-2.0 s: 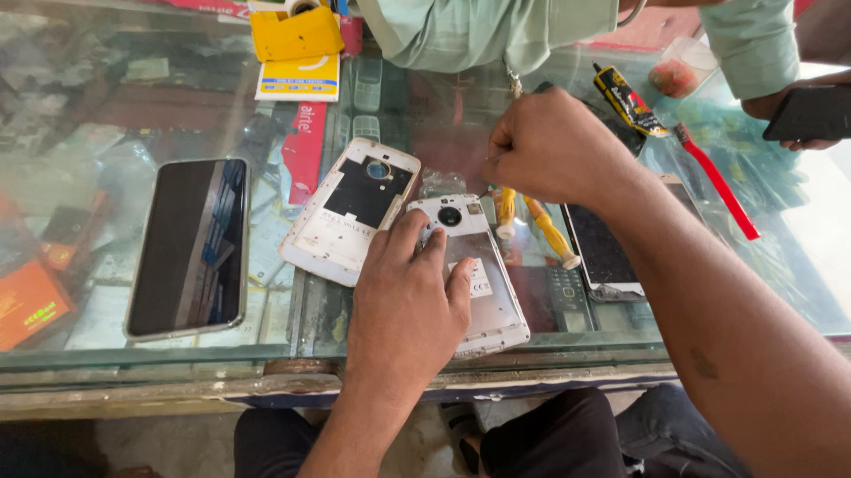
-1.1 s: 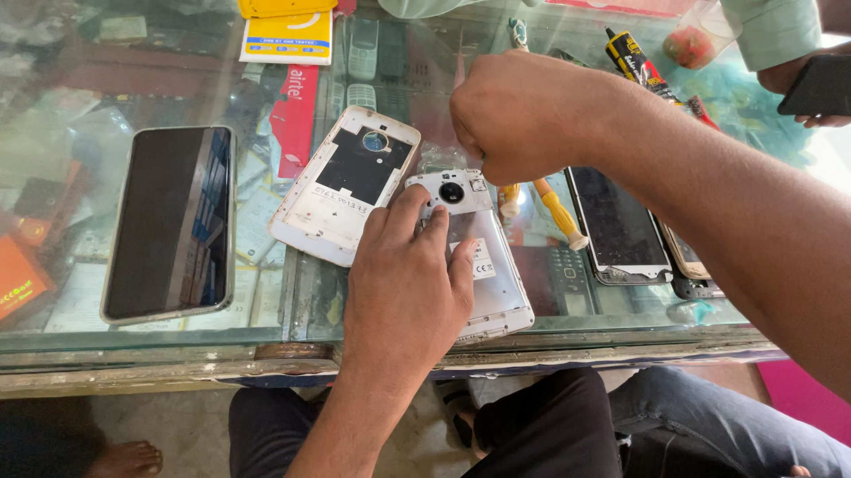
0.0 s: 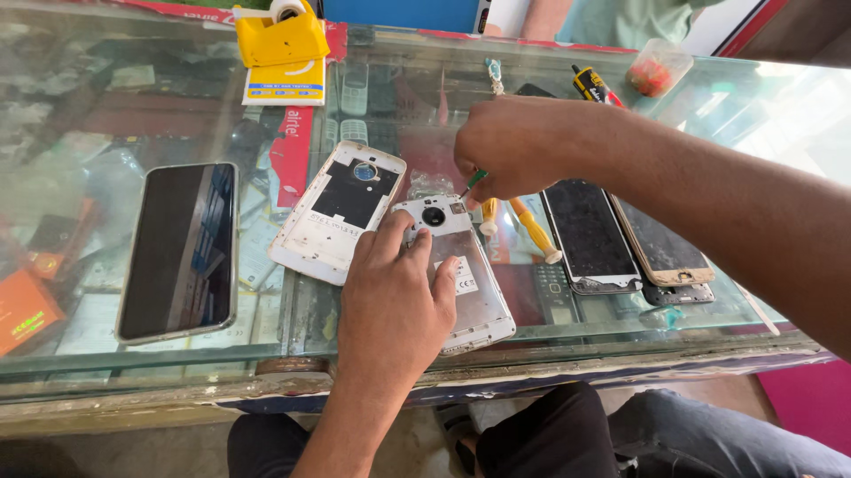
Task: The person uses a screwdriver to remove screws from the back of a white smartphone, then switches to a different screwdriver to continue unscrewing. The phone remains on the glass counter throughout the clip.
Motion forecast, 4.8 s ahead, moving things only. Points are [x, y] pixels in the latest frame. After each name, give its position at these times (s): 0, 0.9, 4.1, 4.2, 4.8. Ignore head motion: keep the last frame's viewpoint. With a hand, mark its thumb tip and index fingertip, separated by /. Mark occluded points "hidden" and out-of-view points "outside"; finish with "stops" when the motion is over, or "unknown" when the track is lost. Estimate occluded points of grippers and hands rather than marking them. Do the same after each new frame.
green-tipped precision screwdriver: [476, 179] [467, 190] hidden [648, 444] [571, 218]
white smartphone with exposed back: [453, 272] [455, 274] [444, 263] [444, 263] [432, 215]
left hand: [454, 266]/[424, 234] [457, 264]/[426, 235] [301, 425]/[291, 395] [442, 397]/[440, 342] [439, 192]/[429, 192]
right hand: [475, 203]/[493, 182] [440, 184]/[494, 177] unknown

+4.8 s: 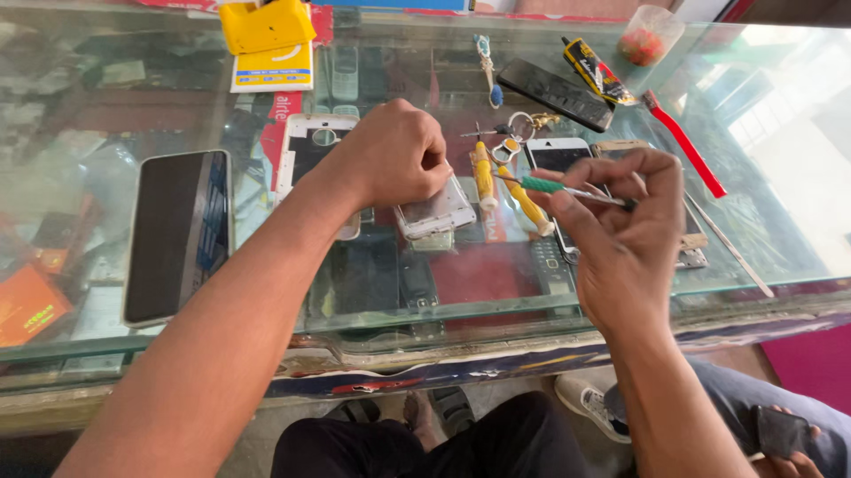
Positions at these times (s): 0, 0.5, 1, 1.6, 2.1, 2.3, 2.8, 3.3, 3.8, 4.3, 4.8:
green-tipped precision screwdriver: [565, 191] [527, 177] [490, 192] [471, 190] [481, 189] stops
white smartphone with exposed back: [428, 197] [430, 211] [432, 214] [427, 216] stops
left hand: [434, 173]/[424, 174] [436, 182]/[445, 182] [438, 181]/[441, 183] [440, 176]/[452, 174] stops
right hand: [561, 207]/[608, 180] [517, 179]/[575, 150] [479, 204]/[522, 152] [473, 204]/[488, 134] [464, 205]/[498, 137] [462, 208]/[498, 137] [464, 214]/[503, 140] [459, 216]/[496, 139] [465, 218]/[497, 138] [463, 224]/[494, 149] [459, 224]/[502, 147]

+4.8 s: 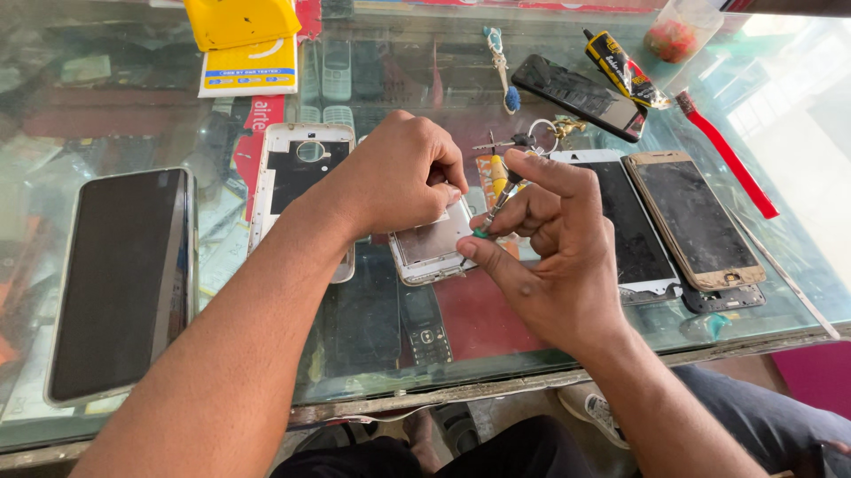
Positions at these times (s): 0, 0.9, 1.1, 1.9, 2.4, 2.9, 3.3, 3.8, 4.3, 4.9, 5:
right hand: [468, 247]/[519, 161] [461, 257]/[504, 155] [474, 241]/[507, 145] [466, 254]/[499, 146] [456, 253]/[498, 136] [472, 246]/[504, 139] [469, 245]/[501, 139] [459, 253]/[495, 147] [463, 246]/[493, 144] [463, 252]/[497, 146] [464, 244]/[500, 141]

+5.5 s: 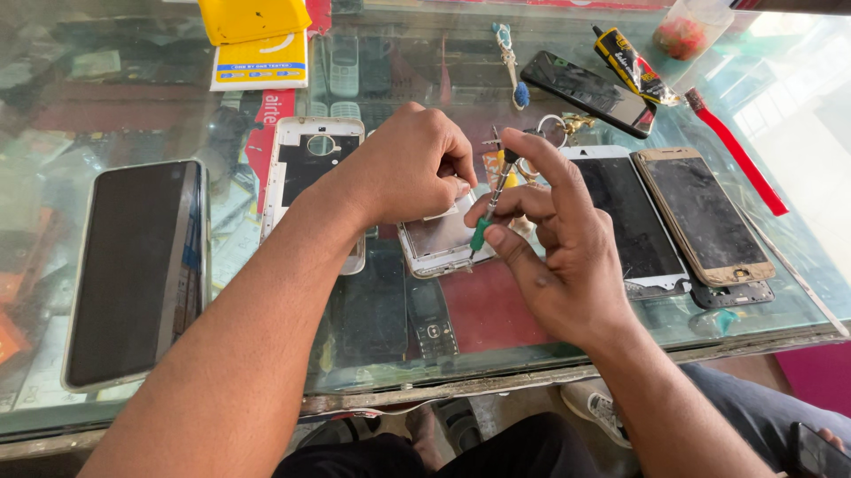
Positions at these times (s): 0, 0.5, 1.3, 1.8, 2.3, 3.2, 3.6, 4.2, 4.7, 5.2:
right hand: [487, 231]/[513, 137] [474, 239]/[512, 137] [481, 235]/[516, 134] [493, 227]/[532, 126] [490, 233]/[523, 132] [494, 230]/[536, 136] [479, 241]/[525, 144] [473, 245]/[512, 154] [473, 246]/[500, 153] [461, 256]/[495, 154]

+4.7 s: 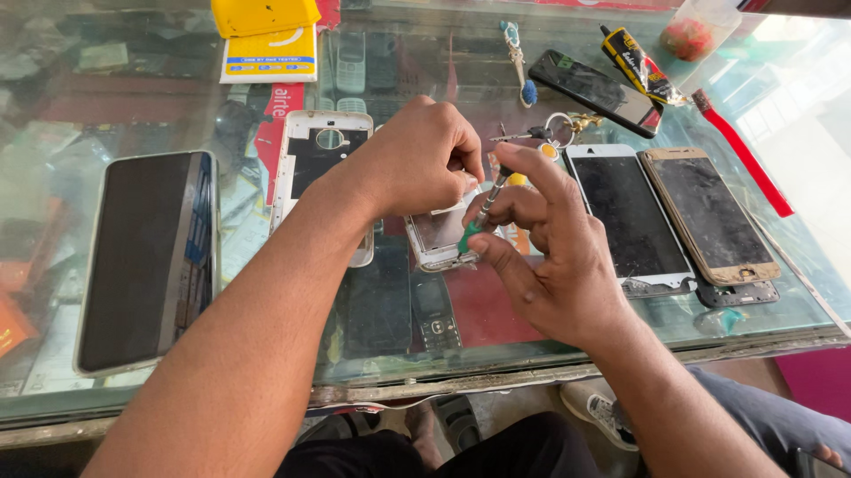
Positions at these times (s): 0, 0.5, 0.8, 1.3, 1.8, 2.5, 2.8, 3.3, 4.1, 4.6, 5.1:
green-tipped precision screwdriver: [485, 208] [486, 209] [486, 209] [486, 206] [534, 229] [558, 202] [561, 198] [558, 191] [539, 215] [539, 214] [545, 226]
white smartphone with exposed back: [440, 223] [441, 222] [441, 222] [440, 222] [443, 220] [435, 189] [435, 189] [435, 189] [435, 189] [435, 189] [449, 194]
large black-screen smartphone in clear case: [148, 260] [148, 260] [148, 260] [148, 260] [148, 260] [148, 260] [148, 260] [148, 260] [148, 260] [73, 214] [38, 230]
left hand: [464, 180]/[471, 180] [466, 178]/[472, 177] [465, 179]/[470, 179] [462, 182]/[469, 182] [455, 188]/[464, 187] [459, 463]/[451, 428] outside/[444, 449] outside [369, 255]/[341, 172] [181, 249]/[165, 201] [420, 213]/[450, 131]
right hand: [478, 242]/[507, 150] [466, 252]/[502, 150] [466, 251]/[501, 153] [468, 249]/[503, 148] [509, 247]/[590, 162] [531, 220]/[612, 161] [537, 213]/[613, 145] [530, 209]/[603, 150] [512, 227]/[591, 159] [517, 229]/[592, 161] [518, 237]/[599, 173]

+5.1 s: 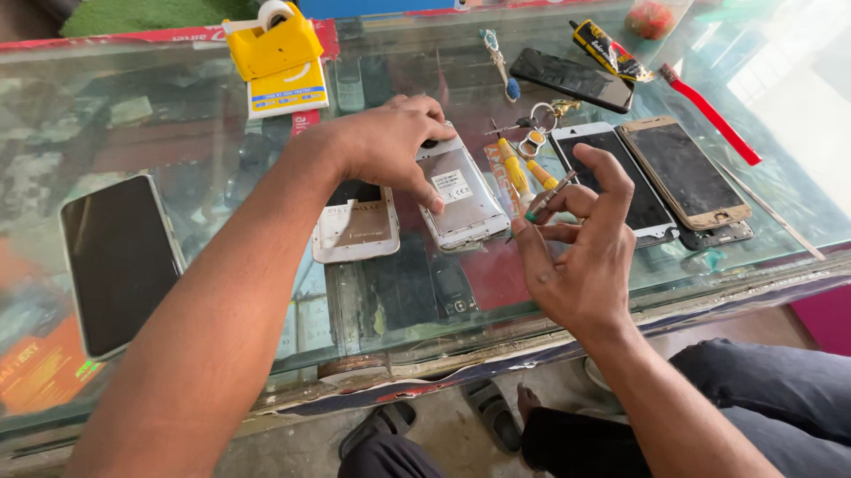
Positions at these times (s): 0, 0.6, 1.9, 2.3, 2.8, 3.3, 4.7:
green-tipped precision screwdriver: [545, 203] [488, 204] [474, 216] [475, 237] hidden hidden hidden
white smartphone with exposed back: [455, 189] [467, 190] [463, 192] [461, 189] [448, 180] [444, 177] [453, 162]
left hand: [431, 211]/[447, 133] [451, 221]/[457, 137] [454, 218]/[465, 137] [454, 218]/[462, 135] [450, 224]/[456, 130] [447, 224]/[457, 134] [433, 206]/[462, 136]
right hand: [523, 217]/[586, 148] [478, 226]/[523, 136] [468, 233]/[446, 185] [489, 229]/[498, 217] [482, 239]/[496, 213] [487, 236]/[504, 217] [496, 235]/[505, 236]

